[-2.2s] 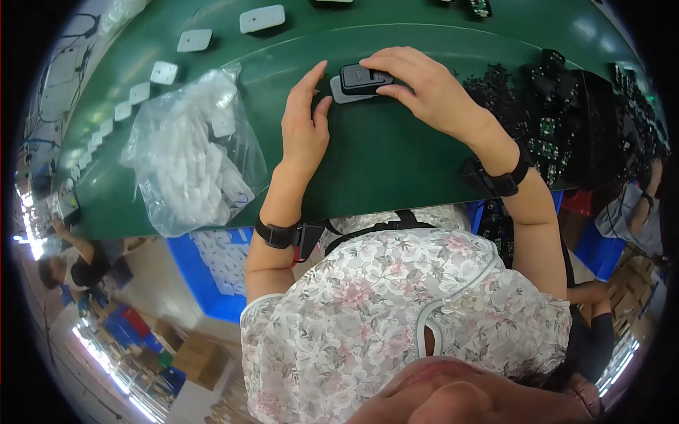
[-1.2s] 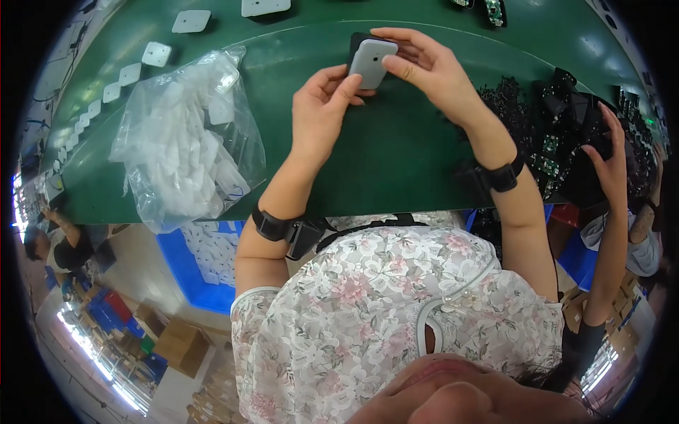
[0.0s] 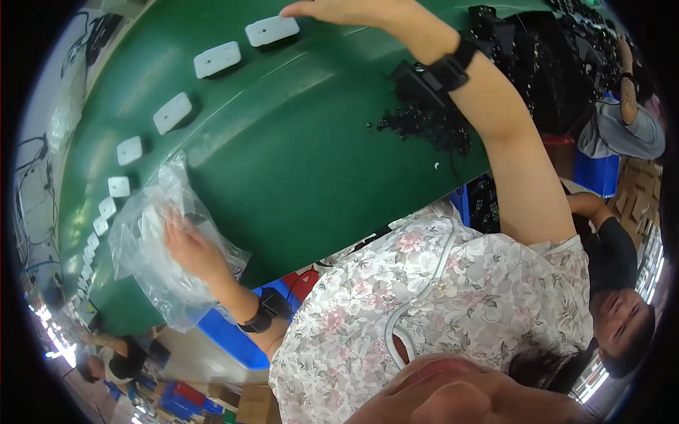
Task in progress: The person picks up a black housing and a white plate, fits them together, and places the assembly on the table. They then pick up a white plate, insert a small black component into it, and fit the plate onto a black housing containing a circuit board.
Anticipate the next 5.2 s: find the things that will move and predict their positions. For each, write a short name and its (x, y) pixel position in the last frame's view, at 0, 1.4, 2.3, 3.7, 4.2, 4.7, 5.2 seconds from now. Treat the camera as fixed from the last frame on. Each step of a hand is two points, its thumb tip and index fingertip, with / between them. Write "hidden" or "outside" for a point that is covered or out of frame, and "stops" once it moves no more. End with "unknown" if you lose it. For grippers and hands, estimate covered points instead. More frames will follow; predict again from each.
white plate: hidden (309, 146) (312, 133) (316, 137) (277, 148) (277, 143) (293, 127)
black housing with circuit board: outside outside outside outside (280, 2) (276, 3) (295, 105)
small black component: hidden hidden (312, 132) hidden (273, 147) (273, 138) hidden
left hand: (186, 218)/(174, 206) (294, 148)/(295, 133) (311, 141)/(313, 129) (307, 147)/(307, 145) (250, 138)/(254, 133) (296, 146)/(255, 126) (281, 146)/(265, 117)
right hand: (294, 11)/outside (342, 111)/(340, 102) (326, 128)/(329, 122) (320, 142)/(327, 126) (266, 33)/(281, 10) (270, 23)/(273, 0) (319, 107)/(299, 85)

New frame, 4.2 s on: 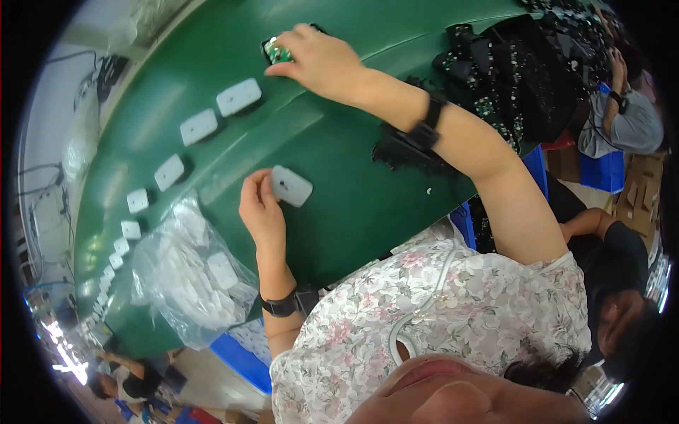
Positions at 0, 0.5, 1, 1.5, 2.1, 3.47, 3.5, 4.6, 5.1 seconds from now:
white plate: (290, 185) (292, 183) (303, 166) (303, 160) (302, 152) (356, 25) (356, 25) hidden hidden
black housing with circuit board: (279, 50) (259, 55) (312, 134) (322, 157) (298, 128) (349, 28) (346, 30) hidden hidden
small black component: hidden hidden hidden hidden hidden hidden hidden (342, 162) (332, 175)
left hand: (263, 178)/(266, 172) (307, 183)/(268, 168) (293, 184)/(276, 158) (290, 197)/(292, 170) (303, 166)/(290, 163) (215, 266)/(207, 257) (213, 269)/(206, 261) (319, 179)/(323, 163) (327, 181)/(325, 171)
right hand: (269, 77)/(280, 52) (271, 68)/(272, 43) (326, 147)/(306, 127) (324, 171)/(300, 158) (303, 162)/(288, 136) (364, 25)/(366, 11) (365, 35)/(369, 20) (350, 161)/(356, 158) (342, 173)/(344, 169)

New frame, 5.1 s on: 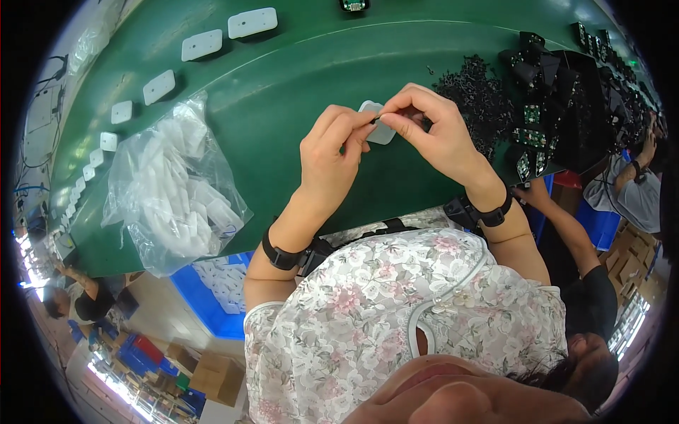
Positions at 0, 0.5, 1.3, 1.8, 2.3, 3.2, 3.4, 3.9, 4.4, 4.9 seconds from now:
white plate: (377, 122) (377, 105) (380, 122) (315, 119) (308, 110) (317, 99) (323, 100) (325, 96) (327, 92) (329, 87)
black housing with circuit board: (354, 4) (354, 4) (354, 4) outside (385, 43) (321, 117) (317, 117) (313, 119) (319, 117) (298, 82)
small black component: (376, 119) (370, 113) (327, 113) (305, 115) (305, 109) hidden hidden hidden hidden hidden
left hand: (365, 123)/(369, 112) (365, 121)/(366, 112) (366, 129)/(364, 129) (286, 107)/(293, 103) (326, 119)/(293, 95) (299, 136)/(314, 106) (299, 141)/(314, 110) (283, 143)/(306, 110) (315, 141)/(310, 107) (320, 110)/(320, 100)
right hand: (388, 121)/(391, 116) (384, 115)/(391, 112) (381, 130)/(391, 115) (333, 20)/outside (381, 45)/(377, 10) (353, 114)/(326, 97) (353, 119)/(324, 102) (346, 122)/(318, 102) (345, 117)/(318, 99) (320, 94)/(311, 62)

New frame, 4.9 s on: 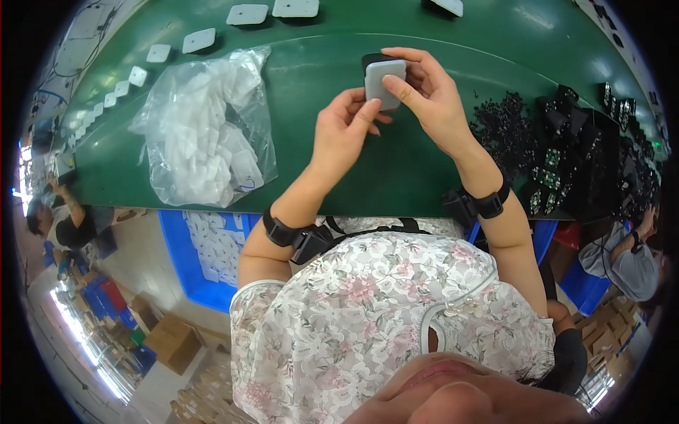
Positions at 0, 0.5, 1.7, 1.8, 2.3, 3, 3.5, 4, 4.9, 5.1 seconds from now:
white plate: (385, 83) (407, 39) (403, 2) stops
black housing with circuit board: (375, 61) (405, 26) (401, 17) (401, 17) (401, 17) (401, 17) (401, 17) (401, 17) hidden hidden
clear plastic bag of white plates: (207, 129) (207, 129) (207, 122) (206, 114) (223, 115) (249, 115) (195, 111) (193, 117) (183, 131) (183, 131)
white plate: hidden hidden hidden hidden hidden hidden hidden hidden (283, 56) (274, 39)
left hand: (377, 98)/(376, 90) (251, 134)/(250, 125) (222, 132)/(214, 134) (230, 113)/(222, 112) (274, 97)/(273, 82) (187, 120)/(187, 117) (142, 128)/(152, 122) (161, 130)/(158, 128) (260, 65)/(279, 42) (269, 55)/(271, 37)
right hand: (387, 81)/(384, 52) (422, 34)/(415, 11) (500, 103)/(503, 93) (492, 111)/(493, 102) (470, 118)/(468, 110) (267, 60)/(269, 51) (256, 22)/(253, 8) (286, 188)/(266, 185) (516, 104)/(522, 92) (500, 122)/(509, 107)

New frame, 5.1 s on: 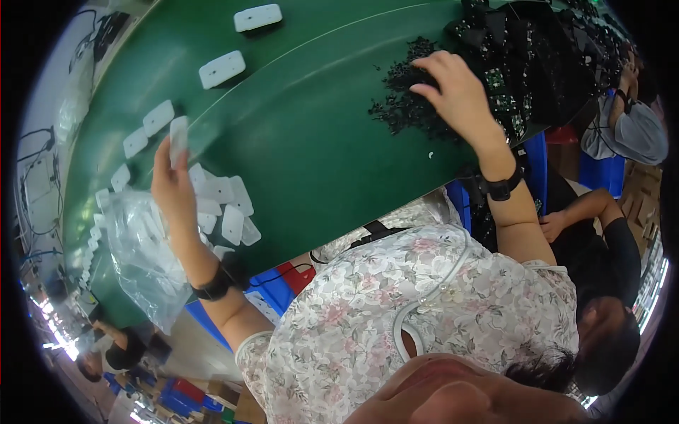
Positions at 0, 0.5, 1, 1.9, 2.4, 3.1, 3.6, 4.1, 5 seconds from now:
white plate: (178, 140) (331, 124) (330, 120) (279, 149) (306, 141) (313, 143) (312, 136) (305, 145) (245, 159)
small black component: hidden hidden hidden hidden (326, 141) (315, 150) (310, 146) (308, 151) (240, 157)
left hand: (183, 155)/(175, 139) (310, 134)/(312, 110) (319, 136)/(326, 123) (269, 164)/(274, 149) (308, 156)/(308, 141) (312, 155)/(301, 134) (314, 157)/(314, 147) (305, 159)/(304, 157) (219, 150)/(226, 146)
right hand: (419, 80)/(419, 60) (387, 91)/(386, 81) (361, 121)/(355, 107) (341, 166)/(337, 160) (332, 136)/(326, 129) (328, 147)/(328, 140) (321, 141)/(324, 138) (323, 142)/(329, 126) (496, 35)/(506, 6)

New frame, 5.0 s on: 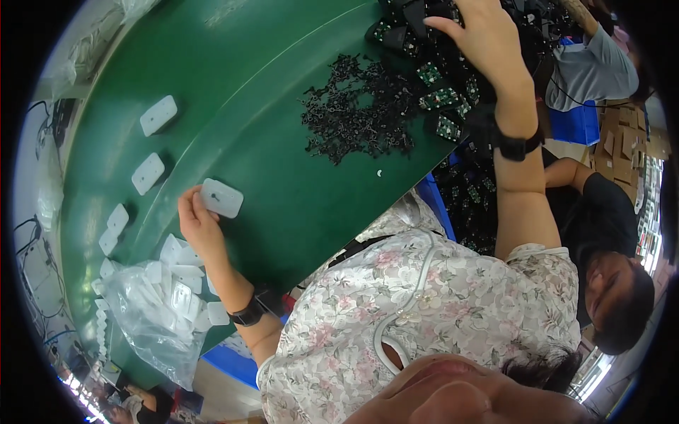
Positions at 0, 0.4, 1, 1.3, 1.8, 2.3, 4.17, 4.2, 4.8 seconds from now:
white plate: (221, 197) (225, 190) (245, 173) (242, 170) (237, 163) (231, 156) hidden hidden hidden
black housing with circuit board: hidden (402, 16) (246, 156) (248, 168) (247, 152) (207, 148) hidden hidden hidden
left hand: (195, 193)/(201, 188) (241, 194)/(200, 187) (240, 192)/(220, 168) (237, 202)/(233, 170) (246, 181)/(221, 166) (245, 182)/(238, 167) (253, 187)/(249, 172) (254, 187)/(251, 172) (261, 176)/(264, 164)
right hand: (430, 17)/outside (386, 33)/outside (268, 151)/(237, 143) (268, 163)/(235, 161) (244, 153)/(223, 142) (221, 161)/(200, 137) (308, 103)/(303, 99) stops

